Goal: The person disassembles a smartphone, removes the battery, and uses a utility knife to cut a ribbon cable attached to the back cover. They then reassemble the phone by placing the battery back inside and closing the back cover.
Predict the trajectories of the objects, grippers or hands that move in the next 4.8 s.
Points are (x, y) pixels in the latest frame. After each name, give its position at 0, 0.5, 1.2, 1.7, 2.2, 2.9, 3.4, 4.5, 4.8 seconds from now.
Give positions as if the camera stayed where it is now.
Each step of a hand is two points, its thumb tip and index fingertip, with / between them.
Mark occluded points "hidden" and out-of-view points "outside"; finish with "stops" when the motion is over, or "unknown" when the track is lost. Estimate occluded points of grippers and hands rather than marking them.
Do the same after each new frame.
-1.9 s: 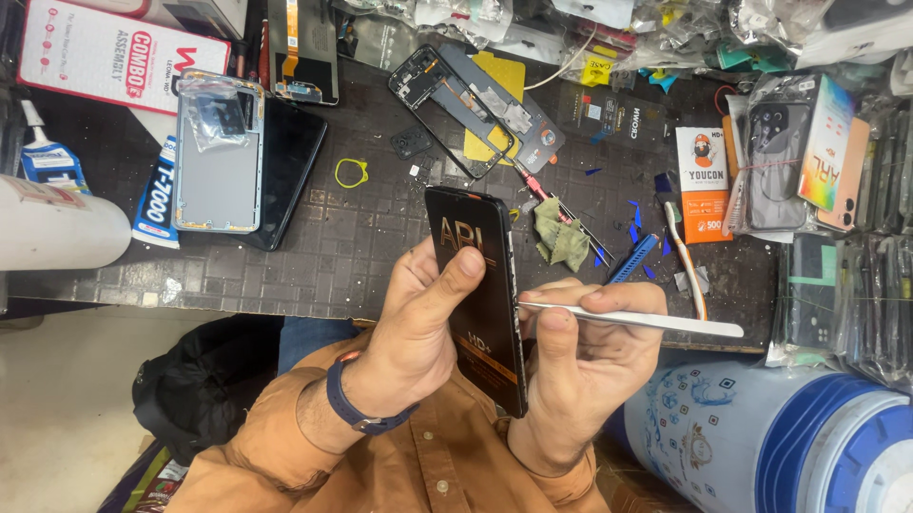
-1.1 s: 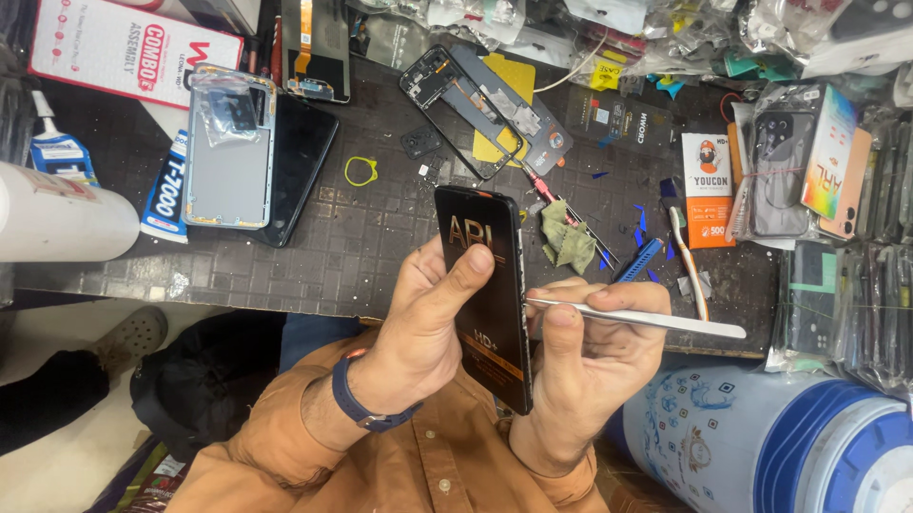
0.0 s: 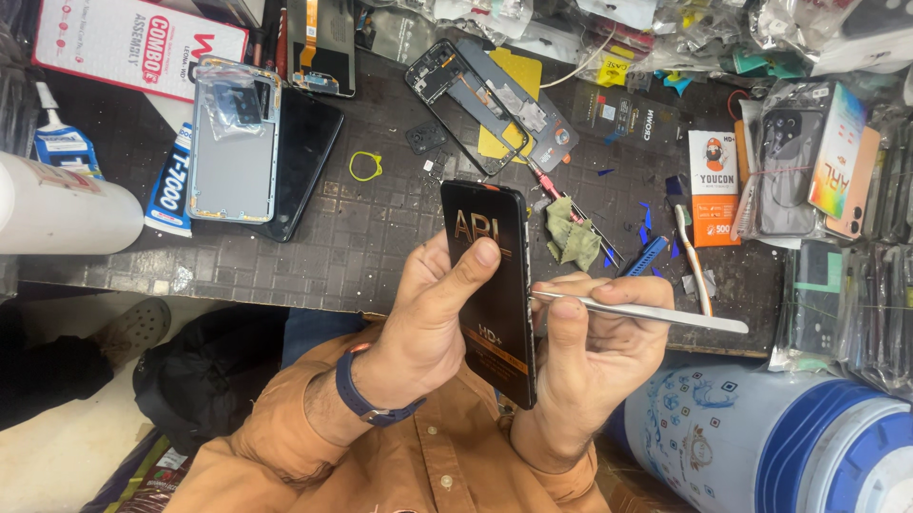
smartphone with exposed battery: (489, 292) (486, 291) (488, 288) (461, 260) (483, 274) (434, 271) (424, 271) (409, 245) (420, 226)
metal tweezers: (639, 311) (637, 305) (637, 303) (576, 313) (612, 247) (644, 192) hidden (635, 174) (635, 174)
black phone mid-frame: (468, 108) (468, 108) (468, 108) (468, 108) (468, 108) (468, 108) (468, 108) (494, 108) (513, 100)
left hand: (487, 246)/(508, 240) (484, 243)/(504, 239) (485, 242)/(505, 232) (447, 230)/(456, 194) (449, 259)/(472, 229) (433, 250)/(472, 223) (411, 246)/(461, 221) (402, 227)/(440, 194) (413, 204)/(448, 174)
right hand: (562, 293)/(599, 296) (556, 287)/(596, 291) (561, 288)/(597, 288) (512, 321)/(535, 298) (486, 316)/(507, 304) (642, 230)/(650, 209) (579, 162)/(609, 150) (558, 116)/(564, 117) (584, 123)/(585, 122)

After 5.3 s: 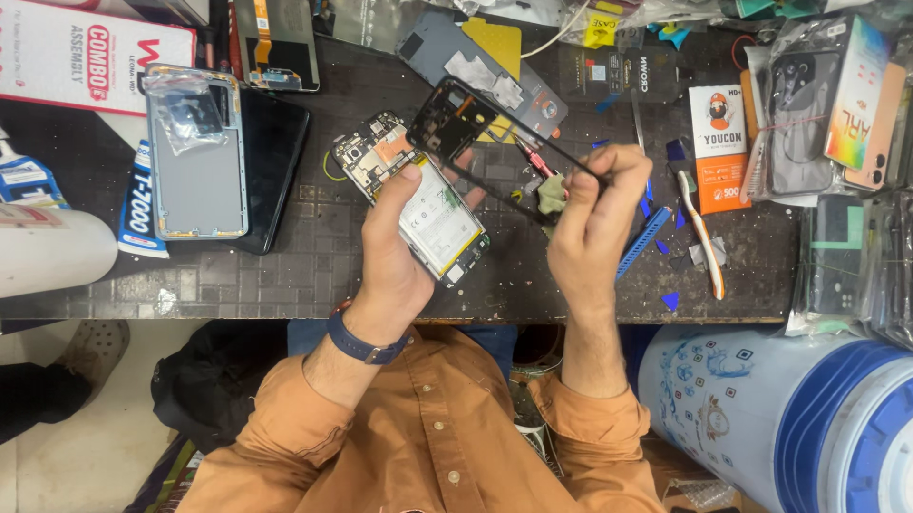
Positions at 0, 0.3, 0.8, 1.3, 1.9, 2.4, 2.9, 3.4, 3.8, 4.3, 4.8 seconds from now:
smartphone with exposed battery: (411, 200) (407, 227) (438, 252) (442, 262) (469, 334) (475, 341) (479, 342) (479, 341) (468, 340) (445, 337) (433, 324)
black phone mid-frame: (506, 154) (576, 132) (543, 159) (535, 168) stops
left hand: (409, 171)/(440, 152) (326, 187)/(443, 152) (363, 222)/(431, 177) (338, 211)/(497, 194) (470, 339)/(499, 310) (473, 347)/(500, 333) (476, 350)/(506, 334) (469, 351)/(507, 329) (469, 343)/(500, 325) (446, 326)/(479, 303) (429, 299)/(460, 275)
right hand: (585, 168)/(593, 167) (638, 172)/(632, 175) (591, 179)/(598, 181) (538, 333)/(545, 293) (459, 429)/(506, 406) (447, 440)/(503, 426) (447, 443)/(499, 425) (444, 442)/(498, 424) (444, 449)/(532, 414) (515, 450)/(554, 372) (470, 264)/(480, 246)

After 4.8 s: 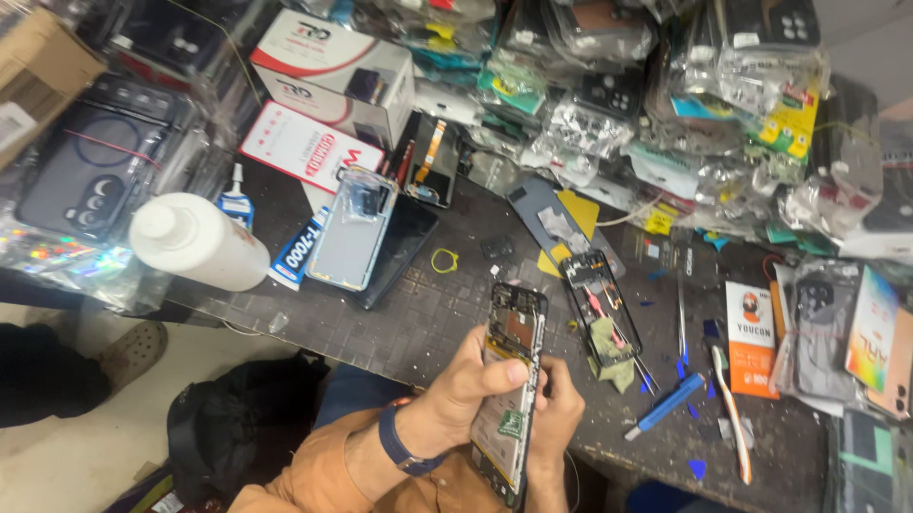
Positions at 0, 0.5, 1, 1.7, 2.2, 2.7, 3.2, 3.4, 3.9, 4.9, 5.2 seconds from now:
smartphone with exposed battery: (509, 392) (516, 389) (520, 391) (523, 385) (527, 381) (508, 367) (504, 367) (504, 367) (501, 370) (490, 334) (492, 330)
left hand: (518, 368)/(535, 363) (528, 369)/(543, 366) (531, 372)/(546, 366) (528, 373)/(547, 363) (526, 366)/(547, 364) (499, 347)/(530, 320) (497, 346)/(527, 319) (497, 347)/(525, 319) (495, 347)/(521, 320) (485, 328)/(507, 303) (491, 325)/(510, 302)
right hand: (524, 372)/(535, 361) (519, 372)/(528, 364) (520, 369)/(527, 359) (518, 362)/(529, 360) (510, 368)/(524, 365) (509, 367)/(524, 365) (508, 365)/(525, 367) (509, 365)/(525, 365) (509, 368)/(526, 370) (519, 352)/(521, 354) (515, 353)/(520, 351)

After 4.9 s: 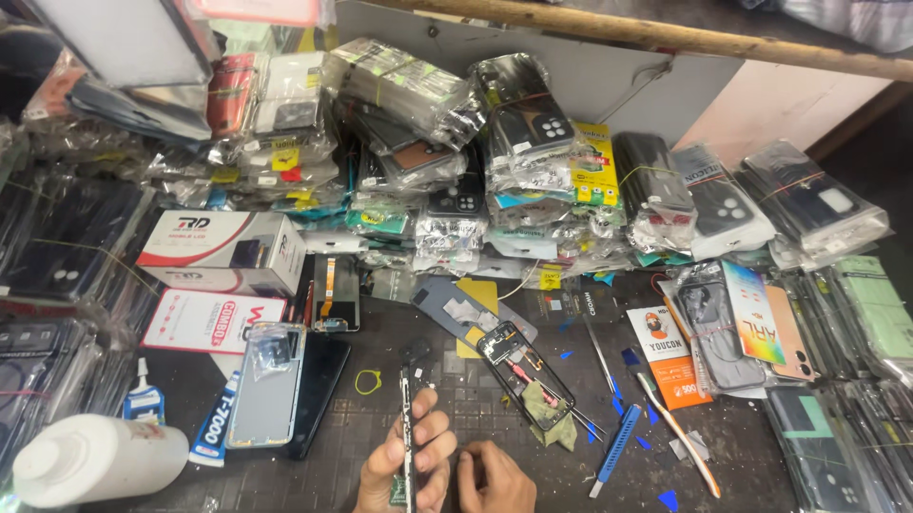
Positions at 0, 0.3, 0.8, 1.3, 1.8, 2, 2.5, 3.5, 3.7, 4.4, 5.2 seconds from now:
smartphone with exposed battery: (405, 449) (410, 444) (412, 438) (413, 441) (412, 447) (418, 450) (419, 470) (411, 482) (410, 485) (409, 483) (420, 470)
left hand: (394, 447)/(417, 412) (403, 440)/(423, 409) (404, 440)/(423, 409) (406, 441)/(422, 410) (407, 444)/(423, 411) (408, 453)/(425, 421) (410, 452)/(424, 419) (404, 462)/(425, 409) (404, 467)/(426, 417) (404, 464)/(426, 436) (414, 454)/(420, 420)

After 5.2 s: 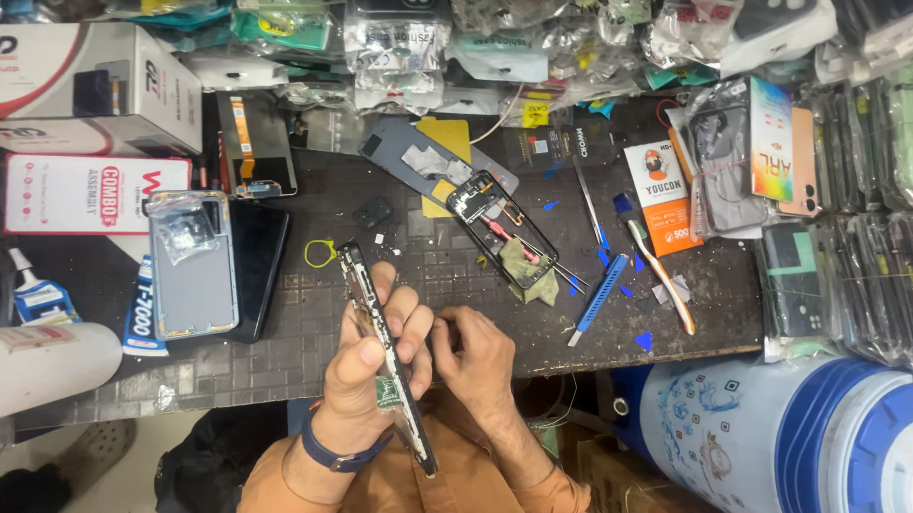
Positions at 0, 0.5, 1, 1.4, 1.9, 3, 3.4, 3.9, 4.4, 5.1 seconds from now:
smartphone with exposed battery: (387, 358) (388, 357) (387, 352) (386, 351) (383, 342) (360, 326) (366, 331) (363, 324) (365, 322) (357, 329)
black phone mid-frame: (502, 231) (502, 231) (502, 231) (510, 230) (531, 223) (538, 275) (527, 275) stops
left hand: (376, 346)/(381, 297) (376, 346)/(381, 297) (375, 340)/(381, 292) (376, 339)/(378, 290) (375, 331)/(381, 274) (365, 322)/(353, 290) (365, 320)/(345, 284) (367, 316)/(351, 285) (368, 318)/(354, 284) (350, 314)/(361, 285)
right hand: (440, 320)/(443, 319) (440, 321)/(445, 320) (514, 290)/(533, 270) (526, 277)/(535, 273) (574, 266)/(581, 262) (545, 299)/(537, 299) (542, 299)/(536, 296) (546, 300)/(538, 297) (547, 299)/(540, 296) (537, 301)/(531, 300)

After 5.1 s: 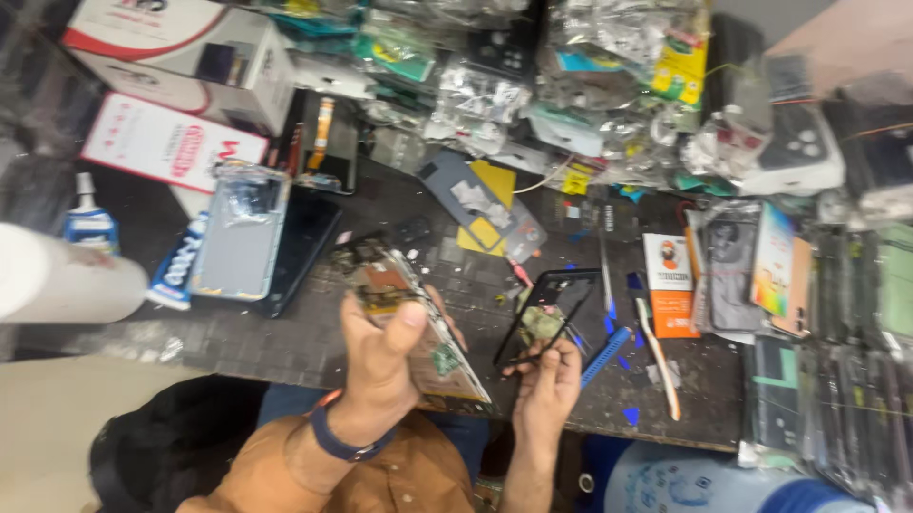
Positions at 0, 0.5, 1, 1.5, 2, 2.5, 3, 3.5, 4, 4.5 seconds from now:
smartphone with exposed battery: (414, 323) (420, 358) (414, 320) (417, 313) (432, 315) (441, 321) (438, 315) (442, 318) (447, 328) (450, 330)
black phone mid-frame: (546, 318) (551, 313) (551, 318) (553, 321) (498, 322) (462, 326) (465, 317) (468, 316) (464, 317) (458, 308)
left hand: (418, 307)/(421, 287) (422, 355)/(434, 345) (420, 299)/(423, 279) (375, 278)/(424, 257) (382, 279)/(449, 269) (443, 305)/(458, 265) (443, 311)/(452, 264) (456, 318)/(452, 268) (391, 294)/(457, 273) (417, 302)/(470, 286)
right hand: (550, 348)/(544, 346) (557, 345)/(549, 341) (555, 347)/(549, 345) (557, 349)/(550, 348) (539, 353)/(532, 349) (518, 350)/(508, 348) (535, 345)/(539, 329) (472, 348)/(478, 333) (468, 345)/(476, 328) (460, 333)/(464, 316)

